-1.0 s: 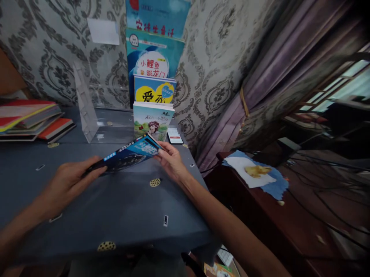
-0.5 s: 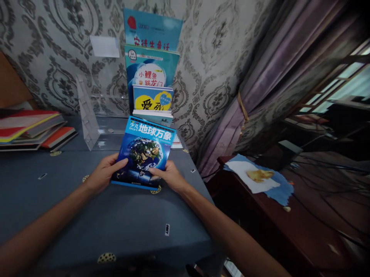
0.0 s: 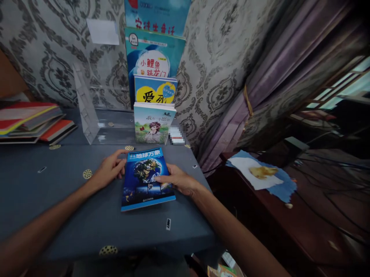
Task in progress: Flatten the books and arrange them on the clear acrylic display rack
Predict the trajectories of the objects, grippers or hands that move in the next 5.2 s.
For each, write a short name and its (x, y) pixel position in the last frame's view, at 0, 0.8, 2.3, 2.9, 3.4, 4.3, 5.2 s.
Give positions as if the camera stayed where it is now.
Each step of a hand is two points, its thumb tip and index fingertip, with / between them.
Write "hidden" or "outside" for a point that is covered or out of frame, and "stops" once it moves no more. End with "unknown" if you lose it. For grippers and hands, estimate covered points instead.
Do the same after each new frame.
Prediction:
blue book with Earth cover: (146, 177) (147, 179) (145, 178) (145, 179) (145, 179) (149, 182) (146, 151)
left hand: (129, 160)/(131, 154) (133, 167)/(136, 161) (132, 169)/(134, 164) (132, 169)/(135, 164) (130, 168)/(132, 161) (140, 167)/(138, 157) (134, 146)/(137, 141)
right hand: (153, 179)/(151, 168) (134, 168)/(131, 156) (115, 235)/(107, 210) (156, 228)/(153, 194) (153, 185)/(154, 166) (150, 165)/(154, 153) (165, 153)/(160, 152)

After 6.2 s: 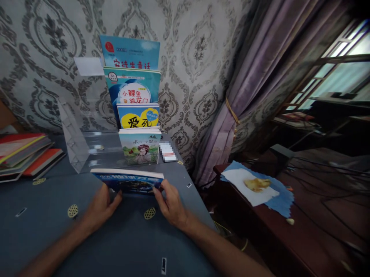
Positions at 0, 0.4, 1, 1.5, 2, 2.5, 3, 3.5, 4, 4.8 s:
blue book with Earth cover: (131, 185) (131, 174) (130, 172) (136, 152) (140, 142) (144, 143) (145, 142) (143, 141) (139, 141) (140, 142)
right hand: (155, 188)/(151, 189) (156, 185)/(150, 183) (154, 181)/(148, 177) (156, 158)/(153, 154) (157, 145)/(155, 141) (157, 146)/(156, 147) (158, 147)/(156, 146) (157, 146)/(155, 143) (156, 148)/(155, 145) (158, 151)/(155, 148)

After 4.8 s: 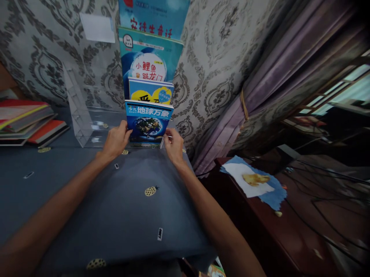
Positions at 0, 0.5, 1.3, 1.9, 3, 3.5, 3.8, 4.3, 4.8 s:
left hand: (130, 131)/(129, 129) (131, 134)/(126, 132) (133, 134)/(128, 134) (133, 133)/(129, 133) (132, 134)/(130, 133) (129, 134)/(130, 137) (126, 135)/(128, 134) (116, 149)/(126, 139) (123, 165)/(130, 164)
right hand: (165, 135)/(162, 132) (165, 137)/(161, 133) (164, 132)/(160, 130) (164, 131)/(160, 127) (164, 132)/(161, 126) (163, 137)/(163, 129) (163, 138)/(165, 130) (154, 155)/(155, 151) (126, 163)/(124, 159)

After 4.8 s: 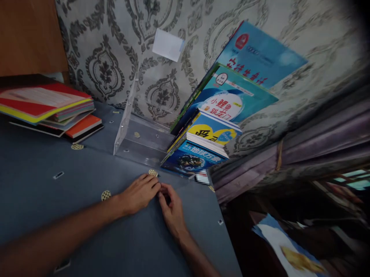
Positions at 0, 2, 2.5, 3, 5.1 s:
red picture book: (40, 99) (25, 100) hidden hidden (119, 201)
left hand: (151, 190)/(157, 190) (9, 110)/(15, 104) unknown
right hand: (159, 192)/(156, 186) (151, 207)/(147, 204) (153, 206)/(149, 205) (155, 204)/(148, 201) (183, 194)/(179, 189)

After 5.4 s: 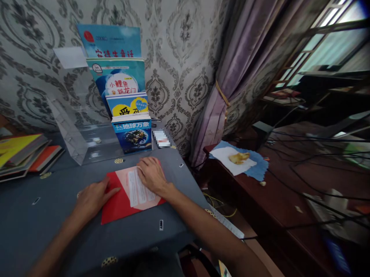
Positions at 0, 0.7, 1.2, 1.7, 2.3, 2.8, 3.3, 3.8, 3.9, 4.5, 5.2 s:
red picture book: (133, 190) (147, 190) (147, 190) (146, 190) (146, 190) (146, 188) (146, 188) stops
right hand: (137, 169)/(136, 169) (127, 187)/(124, 180) (129, 186)/(130, 172) (136, 183)/(136, 170) (151, 174)/(153, 163) (137, 182)/(137, 170) (117, 188)/(116, 177) (119, 201)/(114, 195) (119, 207)/(113, 202) (120, 216)/(114, 210) (115, 192)/(107, 189)

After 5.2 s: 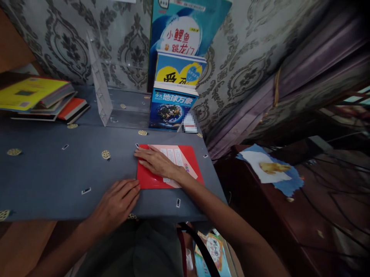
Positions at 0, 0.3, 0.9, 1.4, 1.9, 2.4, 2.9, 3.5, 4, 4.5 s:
red picture book: (169, 165) (170, 166) (167, 167) (169, 168) (169, 164) (167, 168) (164, 174) (155, 188) (167, 167) (166, 161)
left hand: (136, 193)/(143, 188) (140, 186)/(143, 186) (147, 158)/(149, 152) (166, 165)/(170, 164) (197, 188)/(204, 187) (191, 156)/(195, 153) (188, 157)/(190, 154) (181, 189)/(186, 178) (167, 179)/(171, 181) (156, 142)/(155, 144)
right hand: (139, 161)/(131, 156) (140, 158)/(132, 152) (174, 155)/(167, 146) (200, 158)/(192, 149) (206, 182)/(203, 170) (204, 182)/(201, 169) (186, 202)/(193, 181) (188, 221)/(182, 206) (194, 167)/(192, 161) (180, 157)/(178, 152)

